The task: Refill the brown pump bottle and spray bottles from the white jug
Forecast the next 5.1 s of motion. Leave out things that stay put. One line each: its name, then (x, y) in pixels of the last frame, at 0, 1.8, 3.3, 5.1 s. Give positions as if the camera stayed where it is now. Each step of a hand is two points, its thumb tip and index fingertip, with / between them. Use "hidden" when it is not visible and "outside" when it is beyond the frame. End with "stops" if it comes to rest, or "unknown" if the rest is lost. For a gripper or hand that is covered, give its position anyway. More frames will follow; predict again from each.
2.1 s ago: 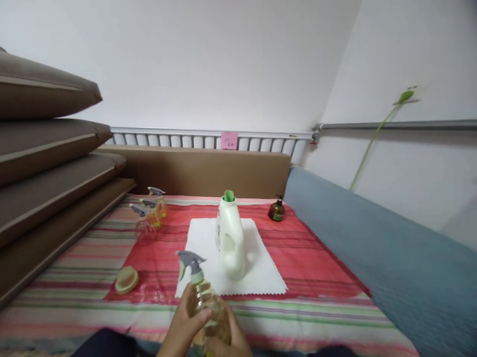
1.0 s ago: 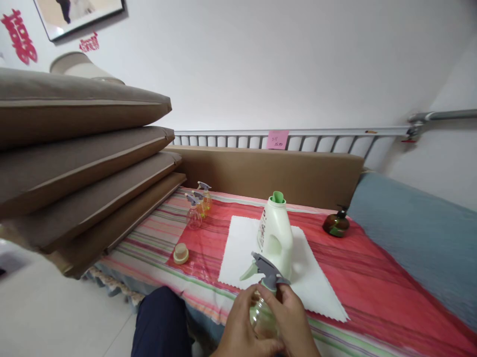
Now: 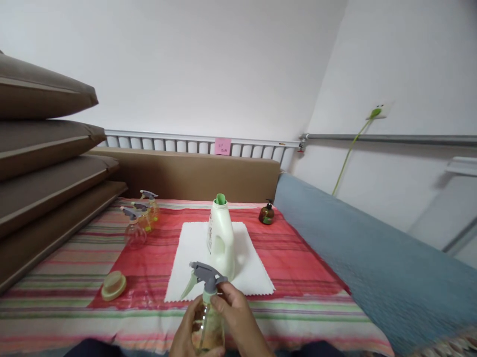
yellow-green clear spray bottle: (208, 328) (199, 328) (136, 334) (161, 310)
grey spray head with green trigger: (206, 277) (200, 286) (180, 268) (177, 270)
white jug with green spout: (221, 237) (221, 237) (221, 237) (257, 279)
left hand: (219, 342)/(204, 297) (211, 355)/(198, 296) (136, 344)/(136, 303) (171, 325)/(161, 286)
right hand: (211, 298)/(207, 287) (197, 298)/(198, 285) (186, 264)/(190, 268) (261, 265)/(274, 269)

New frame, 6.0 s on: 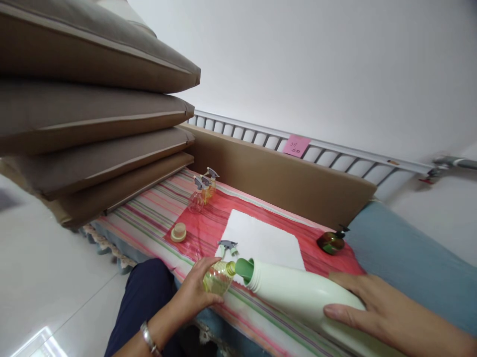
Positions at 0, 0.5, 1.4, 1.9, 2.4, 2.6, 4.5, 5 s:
yellow-green clear spray bottle: (218, 279) (222, 281) (228, 281) stops
white jug with green spout: (328, 307) (339, 307) (354, 305) (355, 303) (356, 302) (356, 301) hidden hidden
left hand: (223, 299)/(221, 260) (226, 304)/(224, 262) (233, 304)/(230, 262) stops
right hand: (326, 307)/(320, 302) (328, 304)/(330, 302) (341, 305)/(341, 299) unknown

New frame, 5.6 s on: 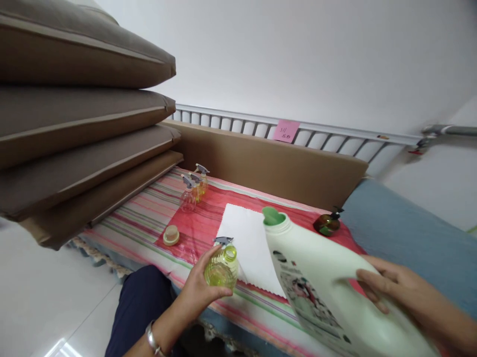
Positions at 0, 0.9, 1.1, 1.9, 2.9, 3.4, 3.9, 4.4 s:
yellow-green clear spray bottle: (221, 272) (205, 271) (205, 270) (201, 268) (226, 286) (227, 289) (230, 289) (231, 290)
grey spray head with green trigger: (224, 241) (224, 241) (224, 241) (225, 240) (240, 254) (241, 260) (244, 257) (247, 258)
white jug with green spout: (334, 293) (294, 231) stops
left hand: (230, 290)/(220, 248) (210, 278)/(199, 252) (210, 279)/(200, 252) (207, 281)/(198, 250) (238, 307)/(227, 262) (242, 310)/(231, 264) (241, 311)/(229, 264) (246, 324)/(231, 266)
right hand: (356, 264)/(373, 286) (298, 237)/(297, 246) (296, 239)/(296, 246) (228, 234)/(229, 236) (236, 264)/(238, 257) (238, 270)/(237, 258) (240, 271)/(242, 260) (239, 278)/(241, 258)

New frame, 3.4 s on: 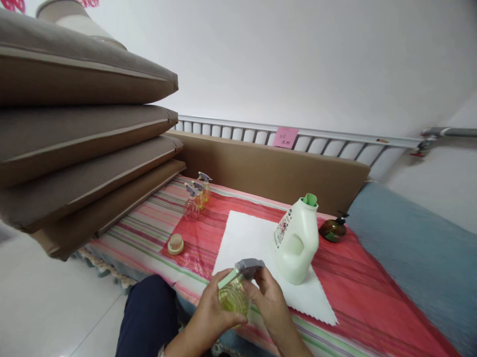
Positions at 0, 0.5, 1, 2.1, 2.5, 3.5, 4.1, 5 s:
yellow-green clear spray bottle: (234, 298) (237, 298) (238, 300) (235, 298) (235, 295) (236, 289) (233, 291) (232, 296)
grey spray head with green trigger: (247, 268) (250, 265) (253, 266) (253, 264) (256, 266) (252, 255) (250, 263) (253, 283)
left hand: (249, 320)/(237, 273) (249, 322)/(235, 272) (254, 336)/(237, 275) (248, 323)/(233, 272) (244, 318)/(234, 270) (247, 306)/(235, 265) (243, 309)/(232, 267) (246, 323)/(234, 272)
right hand: (245, 278)/(243, 266) (247, 280)/(248, 268) (246, 287)/(247, 266) (248, 286)/(246, 264) (250, 280)/(245, 265) (270, 281)/(267, 268) (244, 271)/(245, 252) (262, 276)/(238, 278)

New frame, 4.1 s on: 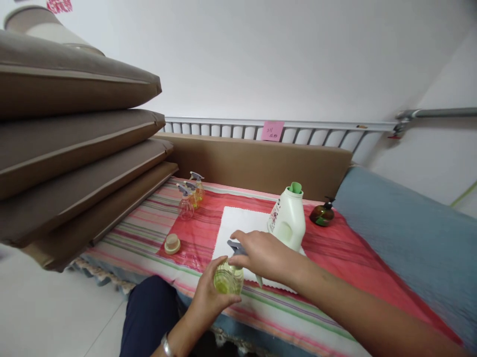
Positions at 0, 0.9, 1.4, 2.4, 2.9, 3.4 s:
yellow-green clear spray bottle: (227, 281) (229, 284) (229, 284) (232, 293) (234, 294) (231, 291)
grey spray head with green trigger: (238, 252) (241, 268) (238, 251) (243, 273) (242, 260) (250, 269)
left hand: (238, 295)/(225, 259) (240, 308)/(228, 263) (237, 304)/(226, 262) (242, 321)/(232, 268) stops
right hand: (233, 260)/(234, 242) (249, 261)/(226, 266) (261, 244)/(228, 245) (248, 268)/(244, 267) (259, 256)/(229, 260) (253, 247)/(235, 241)

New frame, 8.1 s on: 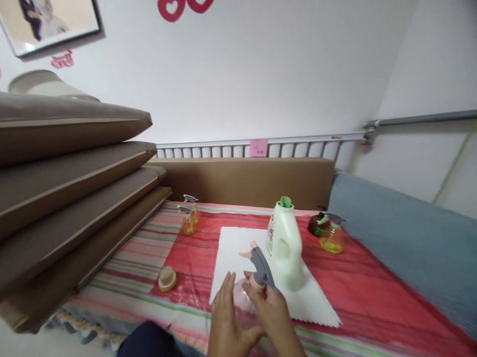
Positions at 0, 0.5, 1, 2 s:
pink spray bottle with grey head: (250, 292) (259, 315) (255, 298) (241, 304)
left hand: (257, 318)/(235, 276) (266, 345)/(252, 289) (260, 323)/(241, 279) (250, 323)/(231, 281)
right hand: (244, 281)/(244, 273) (249, 288)/(250, 284) (245, 272)/(245, 275) (277, 270)/(264, 265)

